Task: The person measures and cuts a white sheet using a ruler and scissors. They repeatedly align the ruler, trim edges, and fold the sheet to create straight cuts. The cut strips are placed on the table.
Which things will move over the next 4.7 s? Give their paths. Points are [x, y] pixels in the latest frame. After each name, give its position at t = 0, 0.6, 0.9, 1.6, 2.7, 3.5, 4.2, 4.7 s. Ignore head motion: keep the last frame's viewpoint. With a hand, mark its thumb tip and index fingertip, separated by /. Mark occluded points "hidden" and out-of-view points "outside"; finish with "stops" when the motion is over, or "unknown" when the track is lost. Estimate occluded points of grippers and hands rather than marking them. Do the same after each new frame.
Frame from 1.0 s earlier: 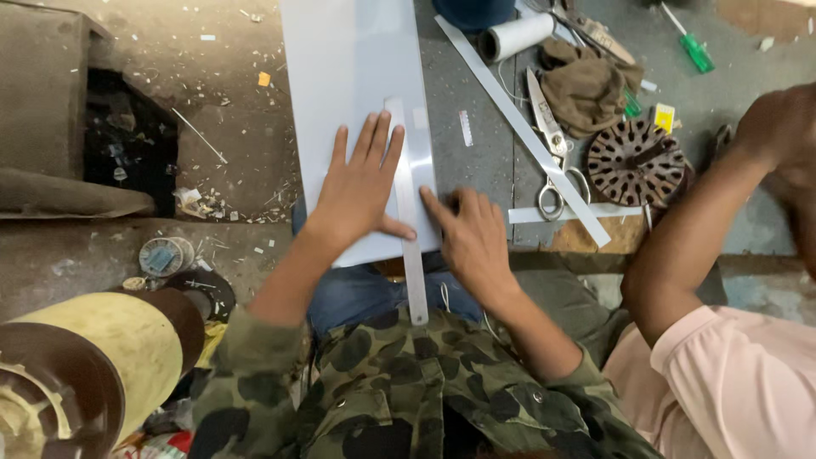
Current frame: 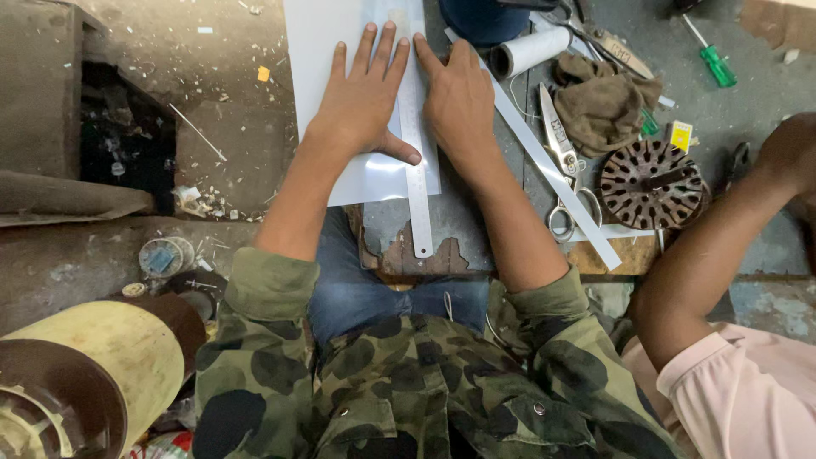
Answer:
white plastic sheet: [351, 51] [358, 57] [354, 51] [365, 67] [378, 91] [369, 34] [364, 59] [370, 109]
steel ruler: [412, 138] [413, 139] [412, 137] [421, 146] [425, 152] [422, 145] [427, 149] [428, 155]
small white paper piece: hidden hidden hidden [435, 126] [452, 209] [457, 215] stops
small cutter blade: [477, 144] [477, 144] [477, 144] [477, 144] [477, 144] [459, 37] [431, 38] [451, 208]
left hand: [412, 167]/[401, 37] [413, 166]/[403, 37] [412, 165]/[402, 34] [415, 169]/[406, 36] [420, 168]/[409, 54] [423, 172]/[415, 38] [424, 172]/[415, 41] [426, 167]/[396, 100]
right hand: [436, 76]/[419, 32] [436, 76]/[421, 29] [437, 69]/[421, 19] [455, 170]/[437, 127] [478, 246]/[464, 209] [454, 52]/[461, 36] [436, 40]/[433, 31] [454, 208]/[449, 197]

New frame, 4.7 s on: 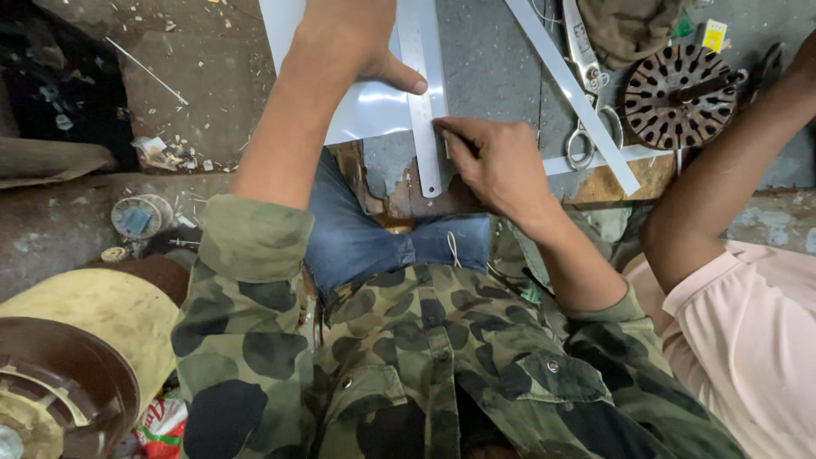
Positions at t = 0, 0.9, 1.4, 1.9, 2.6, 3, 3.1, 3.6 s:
white plastic sheet: [344, 26] outside outside outside outside outside outside outside
steel ruler: [416, 79] [415, 78] [418, 75] [418, 67] [419, 70] [441, 70] [448, 71] [493, 84]
small cutter blade: [445, 143] outside [449, 147] hidden hidden hidden hidden hidden
left hand: [414, 93]/[375, 13] [415, 104]/outside [416, 103]/outside [420, 100]/outside [424, 89]/outside [441, 83]/outside [444, 86]/outside [459, 104]/outside
right hand: [447, 135]/[441, 123] outside [453, 142]/[445, 124] [493, 113]/[493, 85] [474, 126]/[492, 118] [505, 69]/[526, 46] [510, 62]/[522, 45] [647, 115]/[674, 87]

